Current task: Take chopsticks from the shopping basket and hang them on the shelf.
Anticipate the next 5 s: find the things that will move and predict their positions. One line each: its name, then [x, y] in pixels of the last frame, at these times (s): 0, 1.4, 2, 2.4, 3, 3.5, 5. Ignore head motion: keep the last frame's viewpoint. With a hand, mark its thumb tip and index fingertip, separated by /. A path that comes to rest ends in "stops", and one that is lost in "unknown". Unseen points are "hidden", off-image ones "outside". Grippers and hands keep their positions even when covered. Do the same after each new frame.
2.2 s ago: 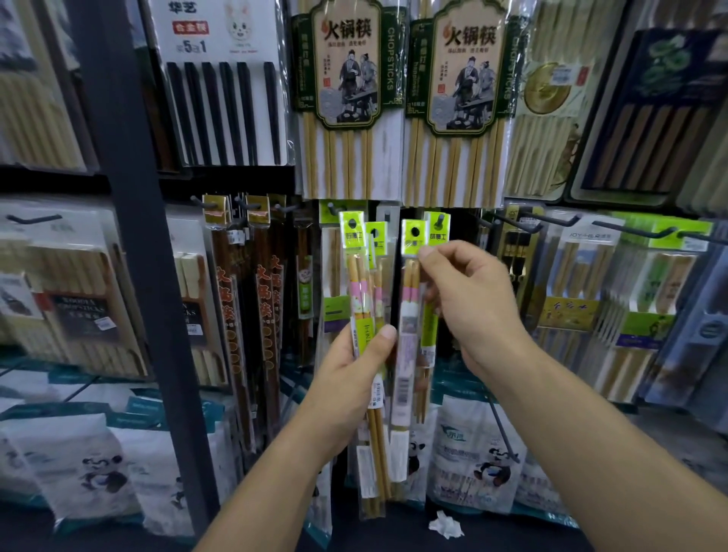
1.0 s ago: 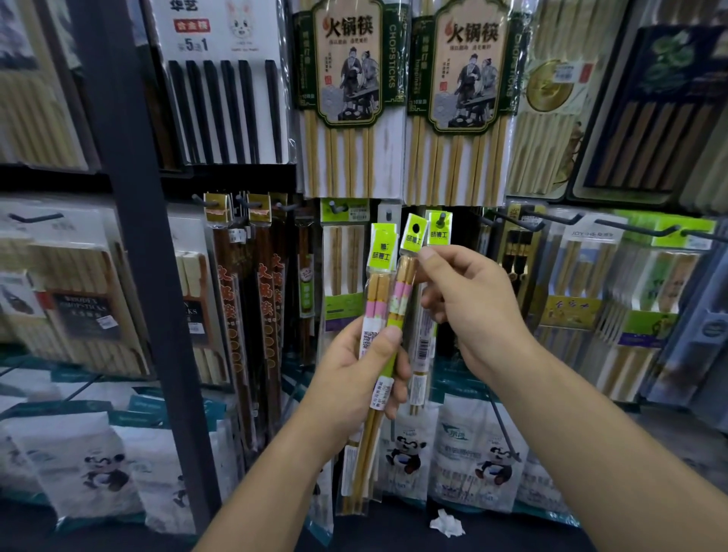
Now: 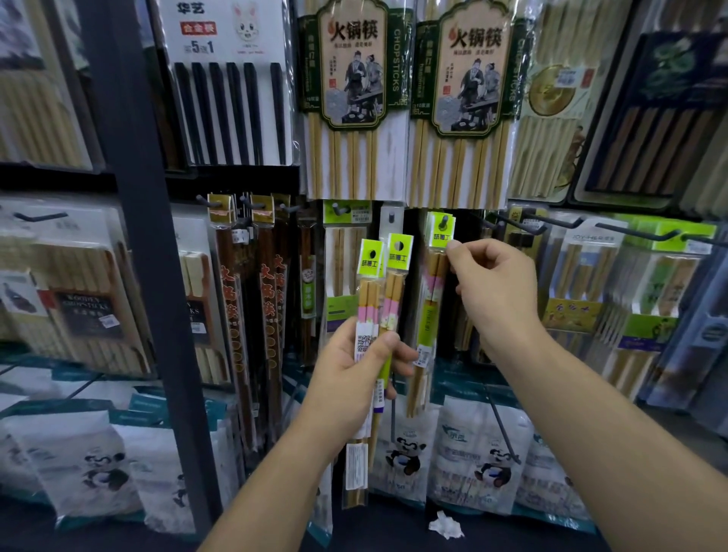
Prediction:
chopstick pack with lime tag and lime label: [387, 341] [433, 330] [427, 329] [427, 329] hidden hidden hidden
chopstick pack with lime tag and white label: hidden [372, 362] [392, 352] [403, 345] [427, 317] hidden hidden
chopstick pack with lime tag and white label: [363, 366] [359, 364] [376, 350] [379, 349] [370, 354] [417, 334] [426, 304]
left hand: [393, 333]/[391, 321] [377, 337]/[382, 332] [394, 333]/[404, 321] [396, 330]/[409, 319] [367, 331]/[400, 322] [429, 315]/[448, 293] [432, 273]/[424, 255]
right hand: [454, 237]/[448, 257] [454, 233]/[444, 252] [413, 265]/[404, 276] [426, 255]/[417, 268] [452, 240]/[447, 254] [446, 244]/[437, 265] [449, 275]/[445, 253]

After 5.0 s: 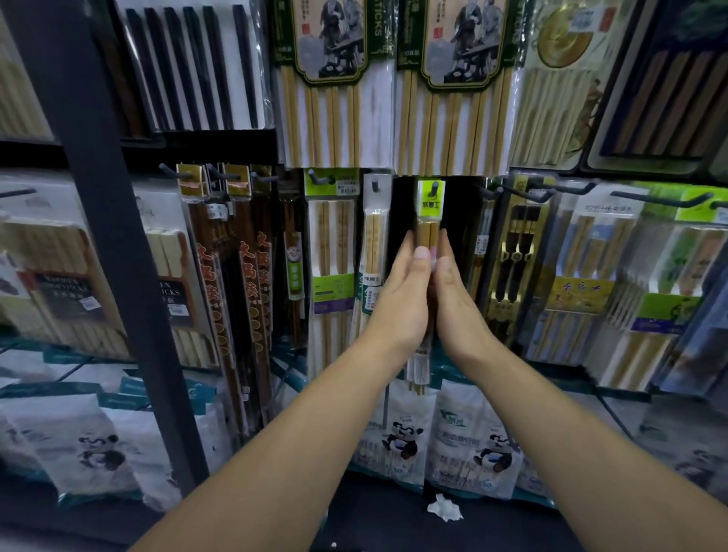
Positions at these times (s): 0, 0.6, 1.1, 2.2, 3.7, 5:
chopstick pack with lime tag and white label: [424, 285] [421, 313] stops
left hand: [423, 248]/[416, 230] outside outside outside outside outside
right hand: [442, 251]/[440, 227] outside outside outside outside outside

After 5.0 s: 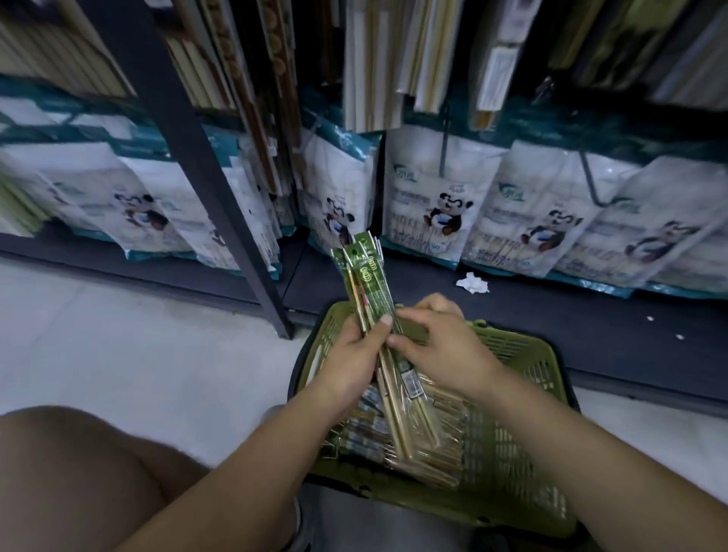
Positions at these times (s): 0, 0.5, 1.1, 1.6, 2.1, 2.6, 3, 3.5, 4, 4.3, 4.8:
dark green chopstick pack: [398, 353] [452, 301] outside outside outside outside outside outside outside outside hidden
bunch of dark green chopstick packs: [379, 353] [403, 304] outside outside outside outside outside outside [477, 8] outside outside
left hand: [391, 315]/[383, 309] [459, 275]/[459, 242] outside outside outside outside outside outside outside outside outside
right hand: [386, 339]/[389, 313] [470, 194]/[486, 198] outside outside outside outside outside outside outside outside outside

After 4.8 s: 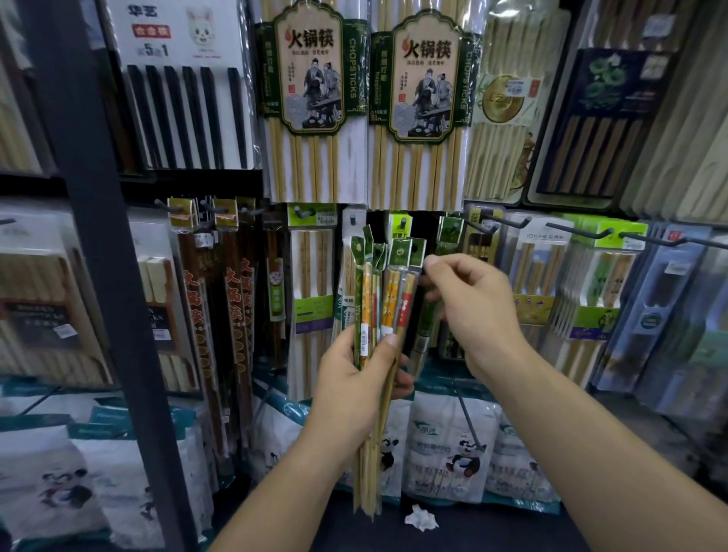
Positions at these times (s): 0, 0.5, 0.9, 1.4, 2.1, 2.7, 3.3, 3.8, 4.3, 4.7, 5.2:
green-tag chopstick pack with red band: [395, 359] [430, 334] [444, 332] [432, 317] hidden hidden hidden hidden hidden hidden hidden
green-tag chopstick pack with orange band: [381, 364] [379, 365] [380, 366] [387, 363] [435, 320] [439, 321] [432, 330] [432, 330] [432, 330] hidden hidden
green-tag chopstick pack with blue band: hidden hidden hidden hidden hidden hidden [389, 371] [418, 336] [452, 335] [433, 312] [443, 328]
green-tag chopstick pack with red band: hidden hidden hidden hidden [365, 371] [373, 372] [380, 374] [379, 367] [381, 366] [383, 367] [408, 357]
left hand: [392, 334]/[399, 329] [385, 332]/[389, 331] [388, 333]/[390, 332] [399, 336]/[396, 328] [381, 329]/[386, 346] [391, 334]/[391, 348] [394, 334]/[399, 339] [389, 329]/[364, 302] [391, 339]/[374, 319] [382, 336]/[387, 337] [397, 338]/[408, 326]
right hand: [430, 257]/[419, 269] [450, 241]/[439, 257] [463, 231]/[451, 256] [455, 244]/[450, 260] [460, 234]/[451, 249] [467, 229]/[463, 266] [418, 265]/[410, 277] [443, 251]/[438, 257] [460, 230]/[453, 257] [454, 246]/[450, 262] [431, 259]/[424, 269]

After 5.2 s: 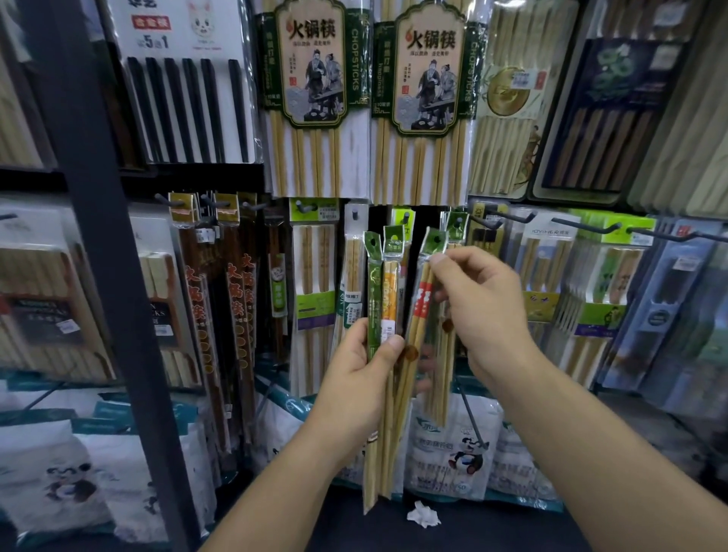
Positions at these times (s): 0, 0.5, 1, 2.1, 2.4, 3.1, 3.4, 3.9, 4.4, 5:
green-tag chopstick pack with red band: [411, 353] [449, 327] [448, 323] hidden hidden hidden hidden hidden hidden hidden
green-tag chopstick pack with orange band: [386, 362] [382, 361] [382, 359] [430, 319] [443, 319] [443, 315] hidden hidden hidden hidden
bunch of dark green chopstick packs: [373, 366] [371, 366] [369, 365] [370, 359] [372, 359] [410, 344] [430, 325] [434, 325] [435, 304] [434, 294]
left hand: [399, 334]/[410, 322] [392, 334]/[407, 326] [387, 335]/[396, 340] [385, 329]/[405, 322] [390, 329]/[410, 323] [417, 333]/[433, 320] [441, 316]/[452, 299] [440, 314]/[440, 311] [443, 282]/[429, 261] [439, 290]/[427, 266]
right hand: [434, 254]/[427, 264] [464, 227]/[452, 240] [460, 229]/[449, 252] [460, 228]/[447, 245] [464, 228]/[453, 252] [446, 245]/[439, 257] [467, 225]/[457, 237] [463, 228]/[454, 254] [451, 264]/[453, 239] [452, 281]/[450, 256]

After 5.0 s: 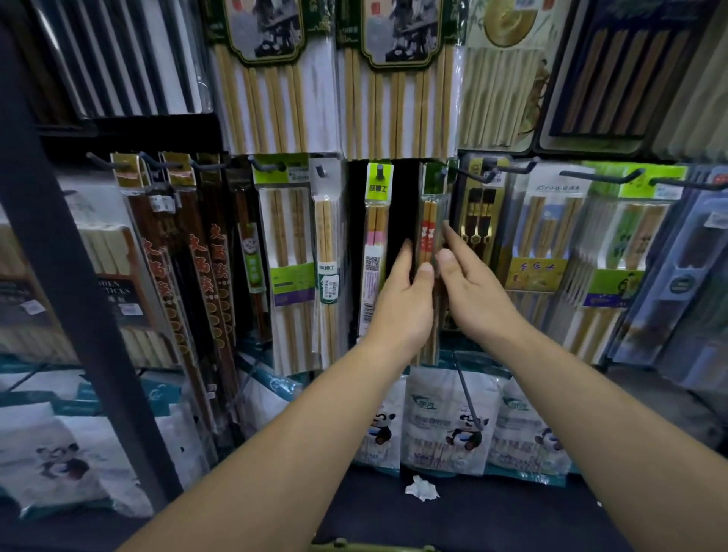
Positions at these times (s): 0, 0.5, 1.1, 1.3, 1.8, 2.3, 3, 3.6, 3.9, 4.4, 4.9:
bunch of dark green chopstick packs: [428, 264] [423, 289] hidden hidden hidden hidden hidden hidden hidden hidden hidden
left hand: [426, 258]/[415, 231] [306, 536]/[305, 521] outside outside outside outside outside outside outside outside outside
right hand: [441, 247]/[441, 219] outside outside outside outside outside outside outside outside outside outside

